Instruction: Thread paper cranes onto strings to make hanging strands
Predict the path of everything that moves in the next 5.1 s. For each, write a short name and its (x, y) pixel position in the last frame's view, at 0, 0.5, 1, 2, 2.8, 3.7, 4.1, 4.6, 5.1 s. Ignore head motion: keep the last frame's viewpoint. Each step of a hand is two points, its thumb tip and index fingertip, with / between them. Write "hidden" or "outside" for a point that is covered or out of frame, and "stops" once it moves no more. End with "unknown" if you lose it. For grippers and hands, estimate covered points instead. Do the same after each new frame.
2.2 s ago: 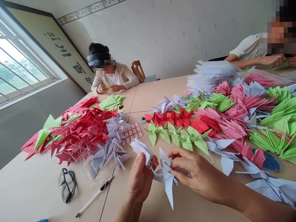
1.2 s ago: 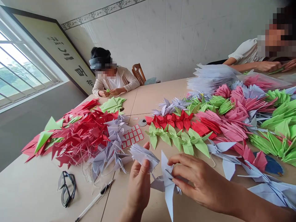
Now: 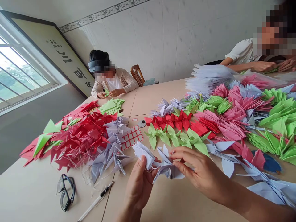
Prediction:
strung bunch of pale blue paper cranes: (156, 163) (154, 161) (154, 161) (158, 169) (159, 174) (160, 170) (158, 166) (158, 168) (162, 172)
left hand: (146, 155)/(151, 156) (140, 152)/(142, 152) (141, 155)/(146, 154) (144, 157)/(148, 157) (151, 168)/(157, 162) (146, 157)/(149, 159) (143, 154)/(145, 156) (142, 156)/(146, 157) (155, 161)/(157, 166)
right hand: (176, 159)/(169, 160) (180, 157)/(174, 161) (183, 156)/(179, 166) (177, 171)/(172, 172) (171, 178)/(168, 171) (168, 169)/(170, 169) (168, 165)/(164, 155) (168, 170)/(160, 161) (169, 172)/(161, 173)

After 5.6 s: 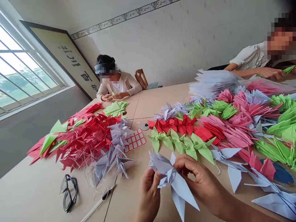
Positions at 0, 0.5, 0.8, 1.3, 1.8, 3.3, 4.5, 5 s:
strung bunch of pale blue paper cranes: (168, 174) (169, 173) (169, 173) (169, 172) (167, 168) (158, 168) (161, 168) (162, 169)
left hand: (163, 168)/(168, 172) (164, 169)/(167, 180) (163, 172)/(171, 174) (177, 186)/(171, 179) (172, 174)/(172, 175) (158, 162)/(160, 166) (158, 167)/(161, 168) (160, 164)/(160, 162)
right hand: (170, 174)/(168, 176) (169, 173)/(176, 180) (172, 171)/(176, 177) (173, 172)/(180, 180) (172, 172)/(178, 181) (180, 162)/(174, 160) (178, 180)/(173, 180) (182, 176)/(172, 178)

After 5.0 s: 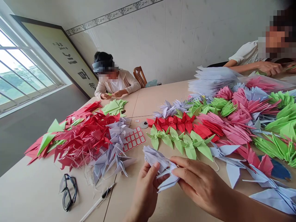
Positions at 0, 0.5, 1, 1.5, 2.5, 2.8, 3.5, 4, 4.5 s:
left hand: (160, 162)/(159, 160) (161, 162)/(161, 161) (164, 166)/(165, 165) (165, 163)/(170, 164) (161, 161)/(165, 162) (158, 162)/(161, 161) (158, 165)/(162, 163) (162, 167)/(165, 165) (170, 177)/(166, 163)
right hand: (182, 174)/(172, 176) (179, 185)/(168, 186) (175, 173)/(172, 172) (174, 164)/(172, 159) (172, 165)/(171, 170) (176, 174)/(169, 177) (173, 182)/(168, 185) (172, 170)/(164, 162) (170, 168)/(164, 161)

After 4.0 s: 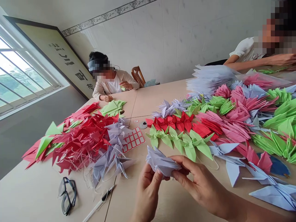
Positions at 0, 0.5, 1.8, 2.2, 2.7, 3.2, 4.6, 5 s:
strung bunch of pale blue paper cranes: (161, 163) (162, 166) (167, 172) (168, 175) (168, 177) (169, 180) (172, 165) (170, 162)
left hand: (161, 167)/(165, 166) (170, 178)/(165, 164) (168, 169)/(171, 171) (169, 169)/(169, 177) (166, 167)/(165, 177) (164, 167)/(164, 177) (170, 158)/(180, 157) (168, 154)/(177, 156)
right hand: (171, 171)/(164, 163) (170, 168)/(164, 161) (168, 177)/(176, 187) (168, 180)/(176, 189) (169, 182)/(179, 190) (167, 183)/(178, 190) (180, 170)/(176, 159) (181, 167)/(177, 156)

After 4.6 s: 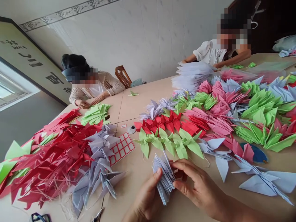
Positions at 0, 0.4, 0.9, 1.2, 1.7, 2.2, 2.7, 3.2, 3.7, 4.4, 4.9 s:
strung bunch of pale blue paper cranes: (164, 177) (162, 172) (164, 173) (166, 174) (167, 174) (170, 172) (171, 171) (172, 167) (173, 172) (175, 165) (176, 170)
left hand: (160, 168)/(172, 164) (158, 163)/(169, 163) (161, 164)/(171, 162) (163, 165)/(172, 163) (167, 169)/(173, 164) (175, 185)/(174, 162) (179, 186)/(175, 161) (174, 176)/(174, 163) (169, 173)/(165, 159) (173, 174)/(170, 163) (170, 178)/(170, 168)
right hand: (173, 180)/(167, 168) (174, 176)/(168, 164) (172, 185)/(168, 160) (172, 186)/(167, 158) (175, 181)/(167, 156) (179, 173)/(172, 151) (178, 170)/(174, 151) (177, 171)/(175, 150) (177, 174)/(170, 158) (180, 163)/(175, 156) (180, 171)/(173, 163)

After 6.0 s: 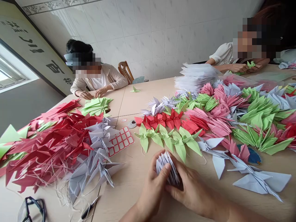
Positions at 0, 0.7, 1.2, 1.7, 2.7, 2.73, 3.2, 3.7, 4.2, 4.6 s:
strung bunch of pale blue paper cranes: (167, 169) (166, 171) (160, 169) (162, 171) (162, 169) (162, 169) (163, 171) (163, 170) (164, 171) (162, 172)
left hand: (168, 163)/(165, 151) (172, 166)/(169, 157) (158, 154)/(160, 151) (162, 158)/(162, 154) (161, 156)/(164, 158) (161, 156)/(164, 158) (163, 157)/(164, 156) (163, 157)/(163, 158) (164, 158)/(163, 159) (161, 157)/(162, 159)
right hand: (168, 181)/(163, 152) (169, 176)/(165, 156) (172, 176)/(167, 165) (169, 181)/(166, 167) (175, 173)/(167, 161) (175, 172)/(167, 161) (171, 181)/(167, 168) (171, 177)/(165, 166) (171, 180)/(164, 164) (167, 187)/(161, 160)

